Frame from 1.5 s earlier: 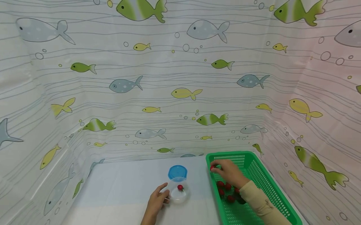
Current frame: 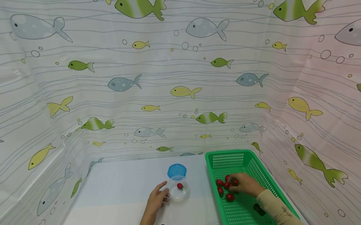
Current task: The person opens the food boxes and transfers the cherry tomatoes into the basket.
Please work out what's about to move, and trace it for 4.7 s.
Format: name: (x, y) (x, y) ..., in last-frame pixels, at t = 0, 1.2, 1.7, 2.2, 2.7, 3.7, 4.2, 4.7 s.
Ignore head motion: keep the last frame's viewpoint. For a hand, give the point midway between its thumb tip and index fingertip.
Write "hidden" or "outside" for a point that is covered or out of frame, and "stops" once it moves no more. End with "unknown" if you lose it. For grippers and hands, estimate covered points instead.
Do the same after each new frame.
right hand: (226, 188) (206, 175) (192, 175) (182, 177) (177, 183) (175, 191) stops

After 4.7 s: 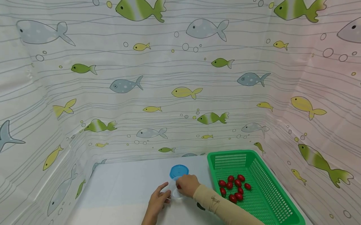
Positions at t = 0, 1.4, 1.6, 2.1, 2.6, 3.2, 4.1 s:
red cherry tomato: hidden (177, 189) (176, 189) (178, 184) (187, 179) (203, 172) (236, 176)
right hand: (175, 191) (172, 193) (171, 192) (173, 187) (182, 182) (199, 174) (232, 177)

